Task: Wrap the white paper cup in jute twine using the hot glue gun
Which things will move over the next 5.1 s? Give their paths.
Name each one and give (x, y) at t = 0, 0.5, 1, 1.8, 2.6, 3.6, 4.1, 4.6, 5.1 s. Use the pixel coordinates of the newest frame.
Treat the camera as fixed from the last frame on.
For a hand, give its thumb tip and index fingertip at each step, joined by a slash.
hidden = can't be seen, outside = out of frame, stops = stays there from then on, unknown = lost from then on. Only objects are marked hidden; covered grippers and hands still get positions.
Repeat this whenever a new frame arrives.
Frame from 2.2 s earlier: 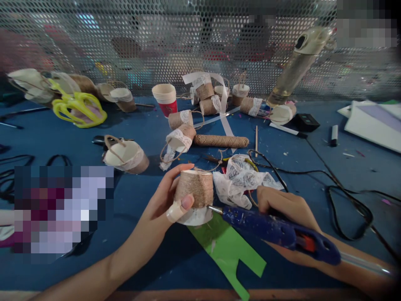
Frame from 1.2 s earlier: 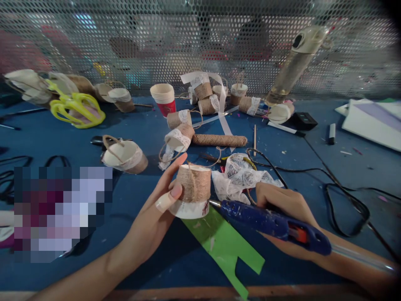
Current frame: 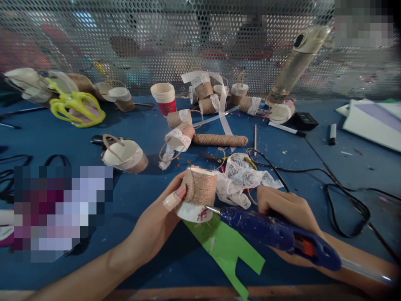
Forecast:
twine-wrapped white paper cup: (197, 195) (190, 193) (194, 195) (191, 195) (191, 196) (213, 222) (201, 197) (203, 200) (207, 203)
blue hot glue gun: (276, 233) (273, 229) (276, 232) (279, 234) (280, 230) (290, 215) (286, 218) (275, 195) (271, 191)
left hand: (183, 181)/(195, 170) (174, 177)/(192, 168) (178, 179)/(195, 175) (174, 179)/(193, 172) (177, 182)/(193, 170) (208, 208)/(217, 188) (195, 187)/(196, 170) (195, 192)/(196, 171) (196, 196)/(197, 173)
right hand: (262, 216)/(274, 224) (264, 216)/(273, 221) (261, 216)/(274, 224) (261, 206)/(274, 224) (260, 219)/(274, 224) (250, 215)/(267, 215) (244, 218)/(262, 219) (240, 207)/(248, 206) (237, 205)/(245, 205)

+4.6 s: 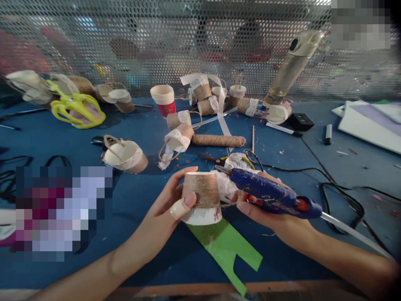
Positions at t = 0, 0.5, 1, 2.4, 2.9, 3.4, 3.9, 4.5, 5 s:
twine-wrapped white paper cup: (202, 198) (205, 201) (210, 206) (211, 206) (209, 205) (211, 207) (209, 201) (213, 203) (215, 204)
blue hot glue gun: (271, 192) (267, 189) (265, 190) (262, 194) (260, 195) (260, 196) (267, 189) (257, 199) (260, 201)
left hand: (194, 190)/(195, 170) (195, 194)/(196, 172) (194, 209)/(198, 176) (193, 197)/(212, 178) (198, 198)/(206, 177) (199, 204)/(205, 178) (199, 193)/(206, 176) (193, 188)/(204, 178) (186, 183)/(183, 207)
right hand: (237, 205)/(246, 204) (235, 203)/(242, 203) (233, 204)/(240, 201) (231, 209)/(242, 203) (230, 210)/(239, 204) (232, 213)/(240, 206) (234, 203)/(240, 191) (229, 228)/(241, 202) (232, 234)/(241, 199)

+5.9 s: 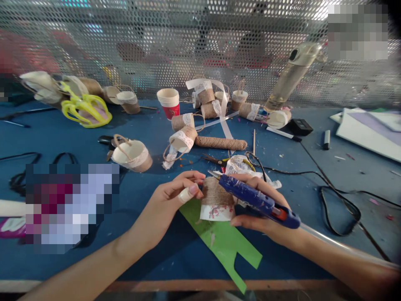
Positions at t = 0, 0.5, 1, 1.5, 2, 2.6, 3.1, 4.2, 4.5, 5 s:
twine-wrapped white paper cup: (217, 199) (217, 202) (217, 204) (218, 205) (220, 211) (220, 209) (215, 209) (215, 205) stops
blue hot glue gun: (256, 199) (255, 202) (254, 204) (256, 204) (264, 217) (264, 222) (252, 210) (258, 228) (251, 232) (250, 233)
left hand: (197, 186)/(197, 200) (192, 180)/(190, 204) (196, 181)/(194, 190) (197, 185)/(193, 207) (209, 224)/(199, 223) (213, 243)/(207, 213) (224, 247)/(222, 195) (227, 226)/(209, 183) (224, 226)/(209, 184) (223, 226)/(210, 184)
right hand: (231, 225)/(241, 201) (231, 230)/(240, 204) (231, 232)/(242, 205) (231, 233)/(243, 205) (235, 241)/(249, 212) (234, 237)/(252, 215) (229, 234)/(242, 209) (236, 224)/(248, 219) (236, 236)/(238, 224) (238, 242)/(238, 226)

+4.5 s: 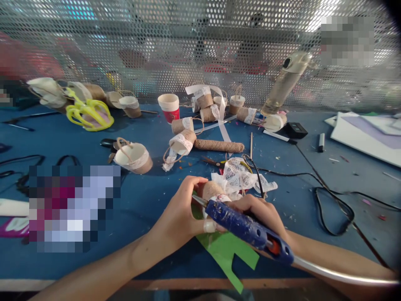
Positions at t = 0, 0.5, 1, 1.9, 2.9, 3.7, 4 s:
twine-wrapped white paper cup: (214, 205) (215, 205) (211, 197) (205, 198) (199, 196) (195, 191) (192, 189)
blue hot glue gun: (246, 229) (245, 230) (256, 211) (264, 201) (265, 209) (262, 219) (258, 223)
left hand: (222, 226)/(207, 185) (221, 225)/(209, 185) (217, 213)/(203, 178) (199, 187)/(196, 178) (195, 187)/(199, 177) (192, 182)/(195, 173) (187, 178)/(189, 169)
right hand: (232, 233)/(234, 222) (234, 239)/(234, 224) (233, 217)/(241, 207) (233, 207)/(246, 201) (241, 213)/(249, 210) (245, 221)/(244, 218) (240, 219)/(244, 219)

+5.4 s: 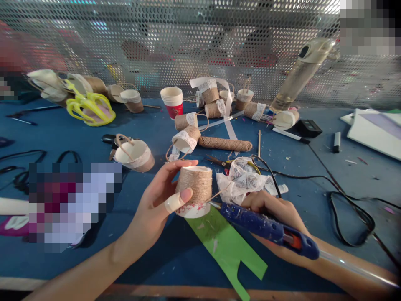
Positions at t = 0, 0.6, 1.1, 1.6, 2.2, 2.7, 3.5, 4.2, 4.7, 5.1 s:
left hand: (190, 188)/(191, 168) (196, 191)/(193, 169) (198, 191)/(195, 171) (193, 185)/(192, 167) (190, 184)/(190, 166) (189, 182)/(191, 167) (189, 180)/(193, 167) (187, 178)/(193, 164) (189, 178)/(196, 165) (183, 176)/(193, 163)
right hand: (247, 221)/(258, 221) (248, 222)/(255, 222) (250, 217)/(254, 225) (249, 222)/(259, 223) (252, 221)/(267, 225) (251, 214)/(267, 225) (251, 220)/(269, 225) stops

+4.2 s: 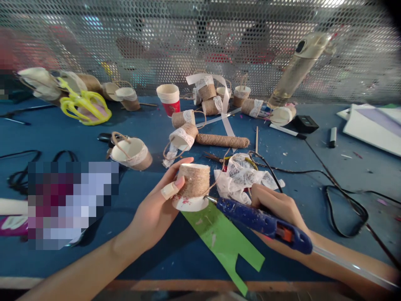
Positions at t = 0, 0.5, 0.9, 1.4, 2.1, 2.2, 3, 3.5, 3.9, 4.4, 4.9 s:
twine-wrapped white paper cup: (192, 187) (194, 188) (192, 187) (197, 191) (205, 191) (206, 192) (211, 196) (215, 198) (216, 201) (217, 201) (212, 196)
blue hot glue gun: (260, 222) (260, 224) (260, 219) (281, 200) (274, 195) (280, 199) (271, 179) (267, 177) (266, 180) (264, 181) (260, 188)
left hand: (183, 175)/(190, 161) (186, 175)/(193, 161) (180, 172)/(190, 160) (189, 178)/(196, 165) (200, 183)/(200, 172) (200, 184)/(200, 174) (198, 188)/(201, 180) (199, 194)/(200, 184) (199, 202)/(199, 190) (202, 201)/(205, 186) (197, 180)/(212, 175)
right hand: (249, 215)/(265, 219) (248, 214)/(266, 219) (249, 215)/(266, 218) (244, 201)/(258, 201) (242, 200)/(253, 197) (245, 202)/(256, 198) (240, 192)/(246, 194) (238, 192)/(243, 196) (237, 193)/(241, 194) (237, 197)/(241, 198) (233, 199)/(240, 198)

